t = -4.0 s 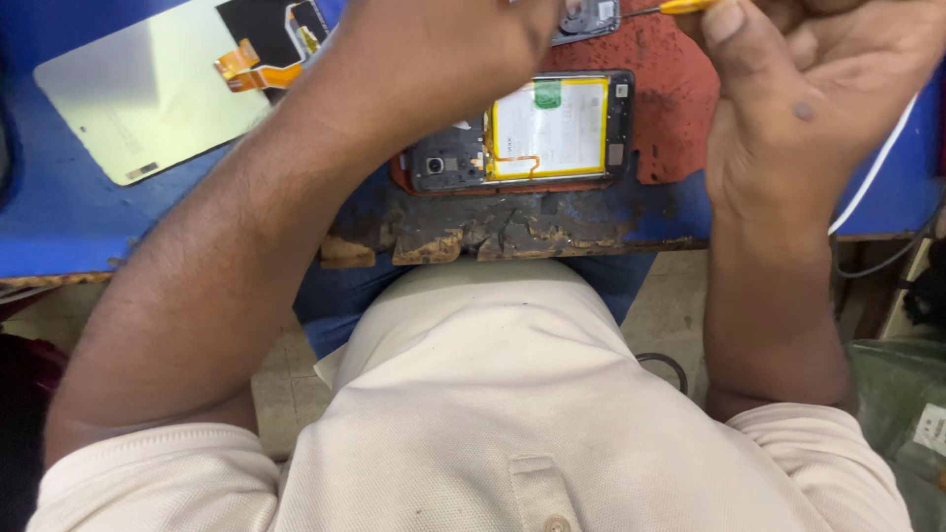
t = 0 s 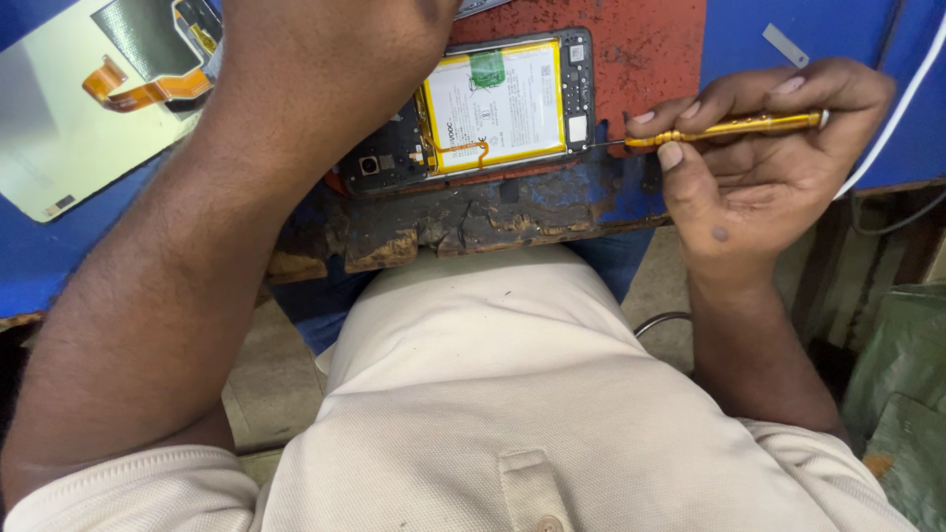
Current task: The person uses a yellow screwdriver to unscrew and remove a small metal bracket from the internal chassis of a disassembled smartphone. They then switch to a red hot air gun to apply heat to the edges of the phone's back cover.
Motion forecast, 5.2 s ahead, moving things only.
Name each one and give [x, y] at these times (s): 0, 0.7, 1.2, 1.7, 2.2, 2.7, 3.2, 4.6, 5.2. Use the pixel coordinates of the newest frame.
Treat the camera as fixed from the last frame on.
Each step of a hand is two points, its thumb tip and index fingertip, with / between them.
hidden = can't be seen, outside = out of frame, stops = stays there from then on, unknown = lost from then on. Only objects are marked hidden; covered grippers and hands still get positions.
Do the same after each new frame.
yellow screwdriver: [712, 132] [676, 158] [628, 168] [653, 168] [670, 123] [453, 160] [474, 154] [338, 158] [325, 139]
right hand: [676, 140]/[772, 111] [622, 173]/[685, 158] [594, 159]/[637, 149] [606, 163]/[654, 143] [599, 134]/[638, 113] [422, 168]/[478, 135] [439, 161]/[498, 126] [347, 175]/[323, 151] [339, 160]/[330, 141]

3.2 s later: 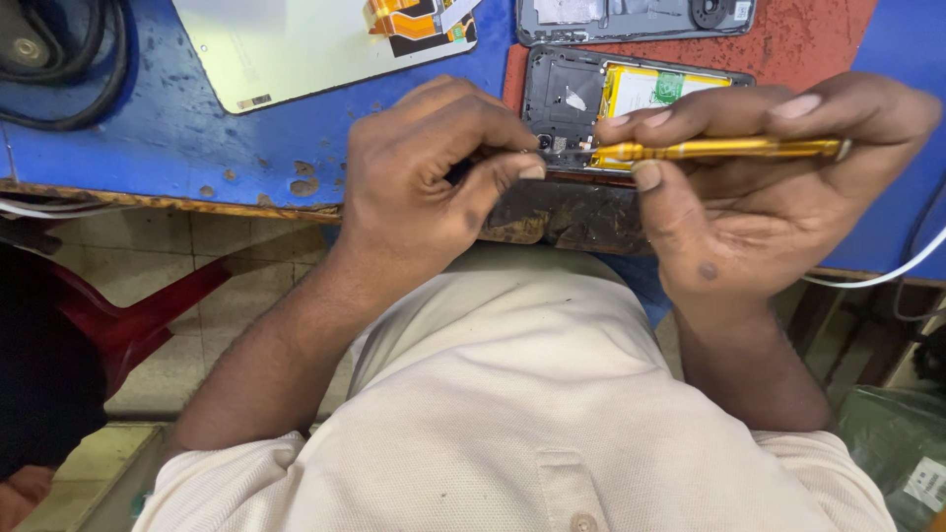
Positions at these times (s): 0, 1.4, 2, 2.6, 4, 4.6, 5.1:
yellow screwdriver: [707, 149] [580, 117] [566, 97] [598, 108] [665, 162] [632, 160] [605, 159]
left hand: [542, 158]/[516, 142] [510, 122]/[490, 112] [517, 132]/[494, 128] [510, 124]/[490, 123] [517, 129]/[494, 127] [534, 146]/[504, 142] [536, 145]/[506, 141]
right hand: [651, 149]/[760, 129] [565, 137]/[584, 106] [557, 122]/[583, 100] [560, 121]/[600, 76] [604, 162]/[686, 133] [604, 163]/[659, 137] [595, 168]/[647, 145]

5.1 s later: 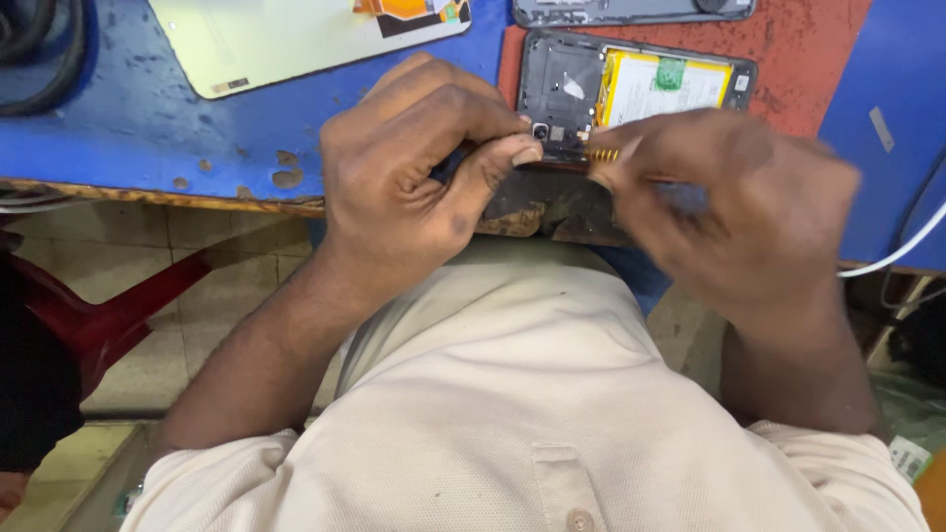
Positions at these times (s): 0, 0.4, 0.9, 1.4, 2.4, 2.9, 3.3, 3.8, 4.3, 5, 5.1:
yellow screwdriver: [608, 154] [639, 156] [676, 87] hidden hidden [761, 116] [687, 129] [678, 127] [714, 41] [685, 34] [694, 32]
right hand: [596, 163]/[652, 139] [596, 160]/[656, 117] [629, 90]/[714, 62] [597, 99]/[656, 56] [747, 95]/[790, 67] [682, 132]/[757, 100] [618, 145]/[769, 75] [613, 145]/[749, 85] [645, 46]/outside [626, 49]/outside [628, 46]/outside

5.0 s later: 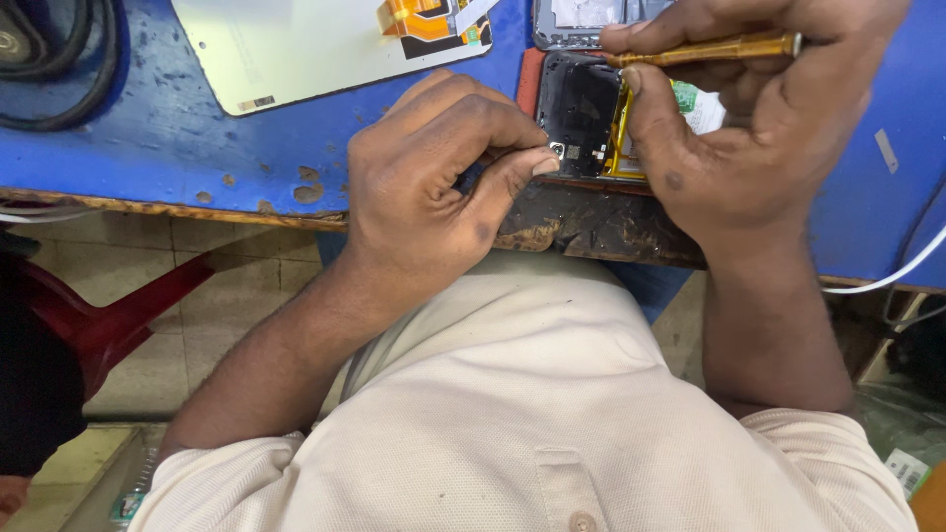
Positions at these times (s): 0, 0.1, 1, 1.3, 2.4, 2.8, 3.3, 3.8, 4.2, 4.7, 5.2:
yellow screwdriver: [698, 52] [706, 50] [707, 13] [695, 36] [667, 115] [652, 61] [677, 47] [637, 47] [640, 52] hidden hidden
left hand: [554, 154]/[523, 154] [553, 152]/[525, 151] [552, 143]/[527, 137] [551, 146]/[516, 140] [558, 163]/[528, 95] [524, 135]/[521, 69] [509, 127]/[517, 66] [501, 121]/[511, 62] [505, 121]/[518, 66] [507, 117]/[517, 72] [513, 116]/[526, 72]
right hand: [639, 64]/[722, 13] [641, 62]/[715, 20] [639, 50]/[676, 15] [652, 74]/outside [607, 122]/[715, 71] [622, 75]/[683, 42] [602, 62]/[668, 16] [592, 61]/[634, 36] [641, 51]/[677, 30] outside/[797, 17] outside

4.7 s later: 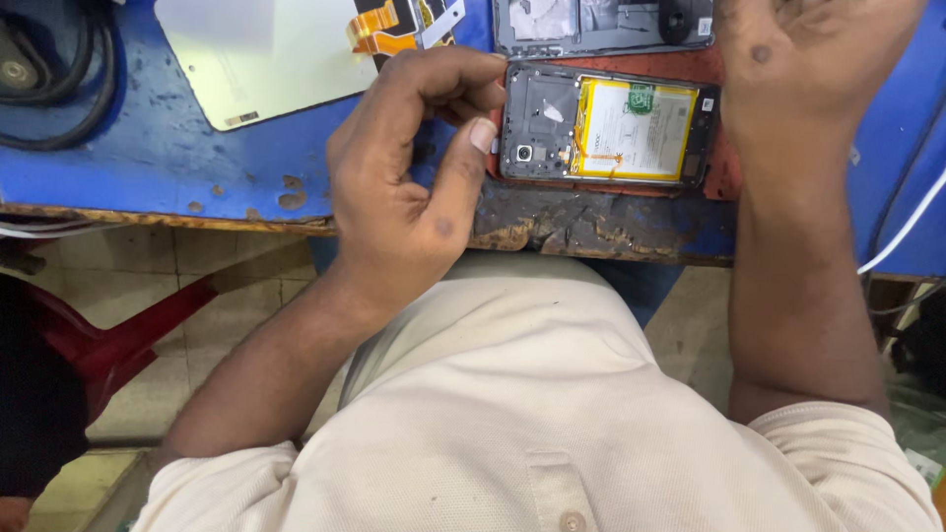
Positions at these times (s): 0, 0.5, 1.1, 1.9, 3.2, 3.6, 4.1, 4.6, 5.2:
yellow screwdriver: hidden hidden outside [663, 79] [635, 140] [628, 137] [620, 135] [612, 132] [638, 123]
left hand: [480, 125]/[484, 83] [486, 124]/[492, 83] [507, 122]/[496, 67] [531, 131]/[521, 120] [507, 114]/[494, 113] [512, 120]/[495, 114] [513, 126]/[491, 118] [516, 132]/[503, 112] [518, 132]/[512, 116]
right hand: outside/[752, 25] outside [688, 26]/[727, 3] [617, 93]/[733, 40] [598, 137]/[654, 111] [559, 141]/[628, 94] [564, 133]/[618, 99] [567, 147]/[605, 109] [599, 124]/[681, 94]

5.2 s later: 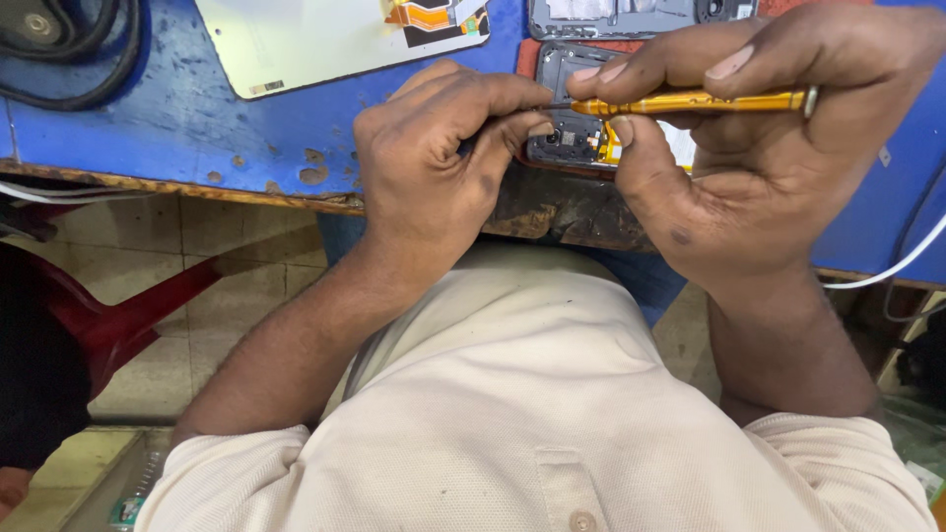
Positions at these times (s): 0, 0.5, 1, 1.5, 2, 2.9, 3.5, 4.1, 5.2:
yellow screwdriver: [683, 102] [689, 107] [656, 111] [627, 107] [590, 113] [723, 82] [693, 88] [694, 89] [661, 156]
left hand: [546, 111]/[542, 93] [545, 112]/[540, 92] [519, 89]/[507, 77] [528, 96]/[510, 83] [530, 104]/[506, 92] [544, 119]/[518, 110] [552, 123]/[527, 115] [553, 124]/[530, 114] [544, 104]/[524, 96]
right hand: [636, 103]/[737, 70] [649, 101]/[748, 73] [616, 109]/[687, 76] [584, 121]/[637, 79] [576, 103]/[627, 66] [646, 109]/[754, 45] [644, 112]/[750, 51] [648, 112]/[753, 62] [612, 170]/[672, 134]

